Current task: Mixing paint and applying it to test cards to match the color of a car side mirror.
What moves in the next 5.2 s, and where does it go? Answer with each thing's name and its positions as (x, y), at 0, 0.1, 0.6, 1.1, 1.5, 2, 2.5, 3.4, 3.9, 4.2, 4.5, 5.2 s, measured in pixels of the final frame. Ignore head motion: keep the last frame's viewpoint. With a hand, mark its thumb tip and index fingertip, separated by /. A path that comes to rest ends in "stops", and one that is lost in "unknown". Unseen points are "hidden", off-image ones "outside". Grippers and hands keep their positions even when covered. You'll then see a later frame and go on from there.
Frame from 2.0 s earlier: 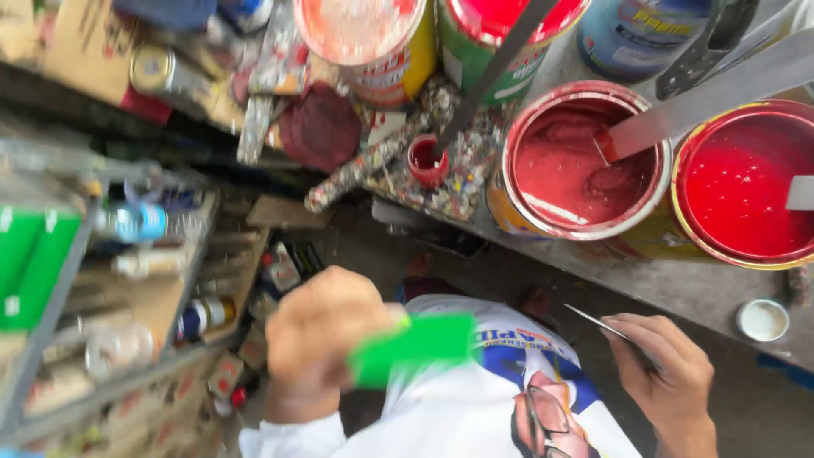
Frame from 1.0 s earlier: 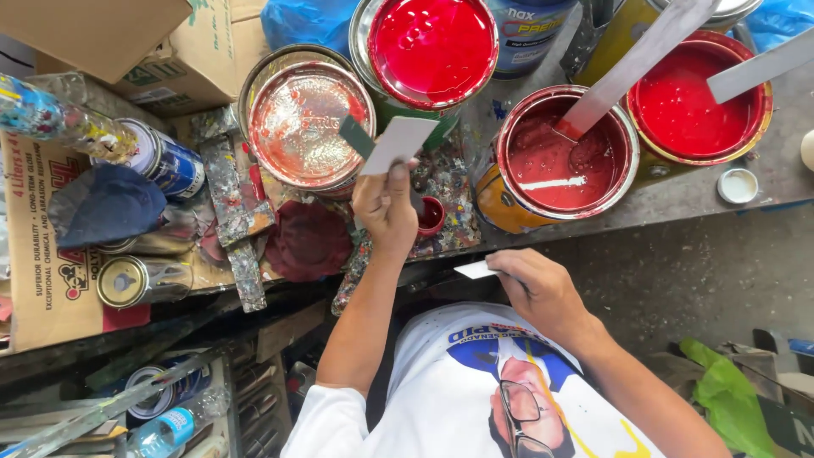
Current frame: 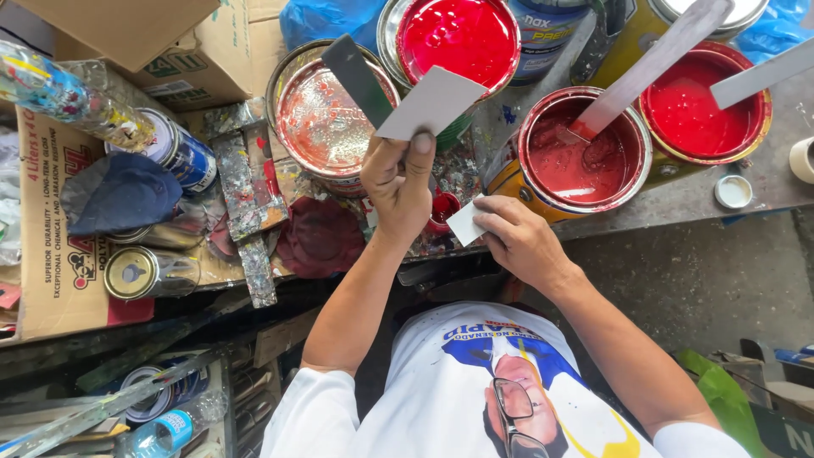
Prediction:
white test card with green back: (431, 104) (437, 107) (471, 133) (437, 100) (453, 112) (471, 113) (416, 210) (437, 249) (429, 248) (434, 255) (437, 259) (418, 278)
green spreader card with white back: (468, 223) (469, 222) (494, 245) (471, 219) (461, 214) (466, 216) (462, 209) (461, 214) (459, 216) (456, 220) (474, 211) (512, 212)
dark metal mixing stick: (376, 107) (381, 104) (432, 133) (385, 104) (388, 113) (414, 116) (415, 128) stops
left hand: (422, 142)/(425, 121) (425, 145)/(432, 125) (462, 155)/(469, 145) (431, 137)/(441, 123) (444, 145)/(450, 132) (457, 144)/(466, 134) (410, 221)/(406, 235) (430, 247)/(409, 257) (427, 250)/(403, 259) (426, 251)/(405, 262) (426, 258)/(404, 268) (403, 283)/(393, 292)
right hand: (482, 228)/(478, 220) (483, 228)/(477, 220) (506, 246)/(499, 248) (487, 226)/(482, 224) (476, 221)/(471, 214) (477, 224)/(475, 216) (478, 213)/(471, 209) (459, 215)/(457, 197) (458, 217)/(458, 196) (456, 220)/(456, 199) (472, 213)/(475, 194) (517, 203)/(523, 197)

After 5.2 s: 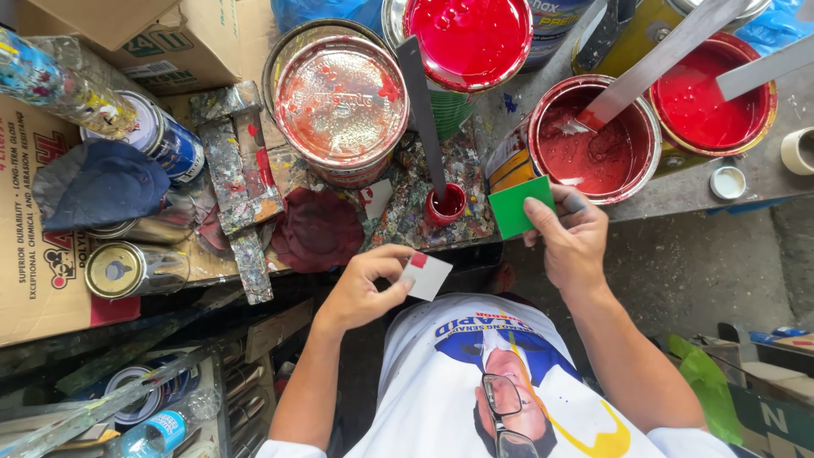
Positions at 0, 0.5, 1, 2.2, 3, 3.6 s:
white test card with green back: (425, 275) hidden hidden (428, 295) hidden hidden
green spreader card with white back: (521, 207) (484, 214) (477, 213) (498, 241) (476, 208) (420, 226)
left hand: (410, 280)/(399, 289) (449, 236)/(446, 233) (459, 230)/(458, 226) (415, 304)/(415, 299) (459, 231)/(459, 226) (453, 241)/(451, 233)
right hand: (527, 198)/(532, 192) (487, 205)/(491, 204) (480, 205)/(483, 203) (506, 235)/(503, 235) (480, 202)/(484, 203) (430, 231)/(427, 222)

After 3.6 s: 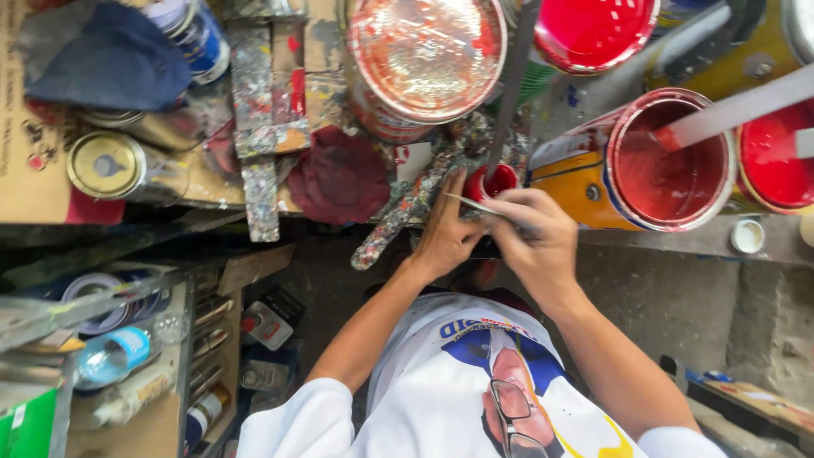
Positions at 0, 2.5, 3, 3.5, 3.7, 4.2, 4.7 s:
right hand: (484, 213)/(485, 203) outside outside outside outside outside outside

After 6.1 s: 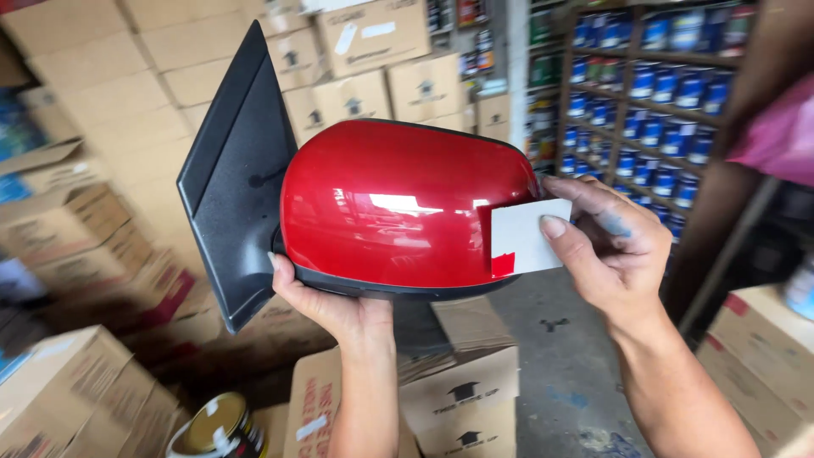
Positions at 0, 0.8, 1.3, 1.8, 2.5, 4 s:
white test card with green back: (529, 237) (728, 255) (540, 282) (411, 322) (391, 370) (299, 405)
red car side mirror: (385, 204) (564, 205) (427, 250) (296, 322) (286, 359) (264, 410)
left hand: (277, 249)/(306, 210) (472, 211)/(497, 195) (352, 268)/(374, 253) (224, 344)/(246, 328) (235, 359)/(255, 345) (228, 434)/(242, 415)
right hand: (549, 221)/(552, 188) (755, 244)/(768, 209) (551, 269)/(550, 247) (421, 306)/(416, 281) (400, 353)/(389, 336) (301, 384)/(289, 376)

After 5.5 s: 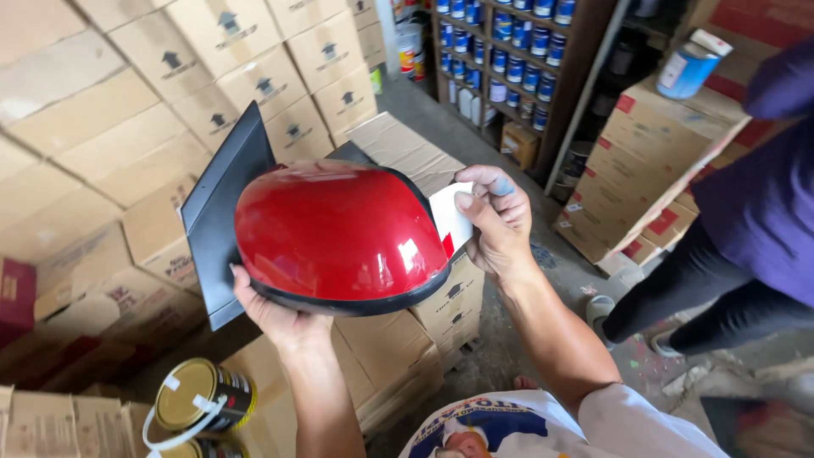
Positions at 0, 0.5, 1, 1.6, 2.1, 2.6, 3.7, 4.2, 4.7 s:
white test card with green back: (452, 218) (561, 180) (640, 180) (708, 200) (741, 217) (748, 219) (731, 250) (723, 246) (733, 232)
red car side mirror: (324, 235) (400, 151) (511, 132) (594, 145) (631, 181) (636, 189) (630, 176) (619, 177) (625, 174)
left hand: (240, 253)/(263, 226) (300, 147)/(320, 126) (424, 103)/(435, 96) (542, 111)/(554, 114) (602, 153)/(614, 160) (613, 164)/(626, 173) (604, 138)/(621, 143) (588, 136)/(606, 139) (593, 137)/(616, 141)
right hand: (458, 197)/(461, 180) (577, 161)/(590, 137) (660, 163)/(677, 143) (747, 190)/(759, 177) (769, 213)/(773, 200) (769, 215)/(774, 202) (761, 257)/(772, 244) (755, 248)/(764, 238) (760, 225)/(767, 216)

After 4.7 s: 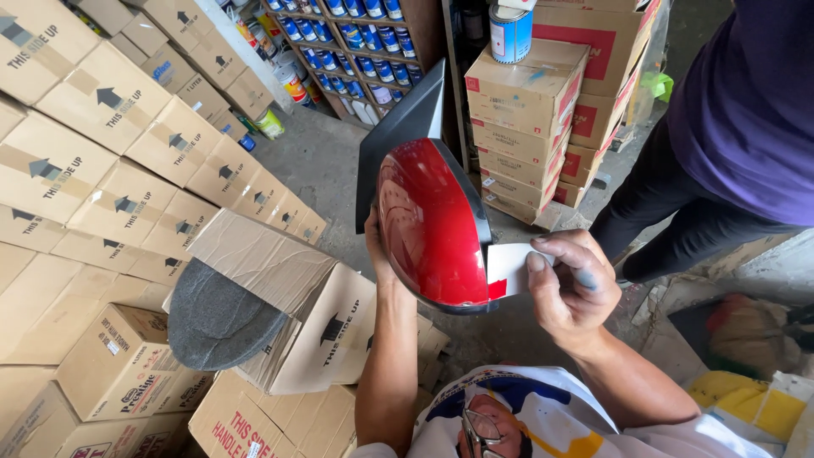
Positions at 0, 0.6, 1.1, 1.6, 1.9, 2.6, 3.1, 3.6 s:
white test card with green back: (514, 270) (533, 268) (523, 210) (463, 251) (433, 271) (371, 312) (328, 316) (411, 294)
red car side mirror: (427, 216) (425, 211) (106, 358) outside (246, 457) (271, 439) (269, 441) (244, 444)
left hand: (376, 196)/(407, 184) (357, 191)/(393, 171) outside/(20, 391) outside outside (225, 447)/(240, 439) outside (208, 351)/(203, 348)
right hand: (535, 254)/(537, 243) (555, 252)/(566, 240) (538, 203)/(551, 182) unknown

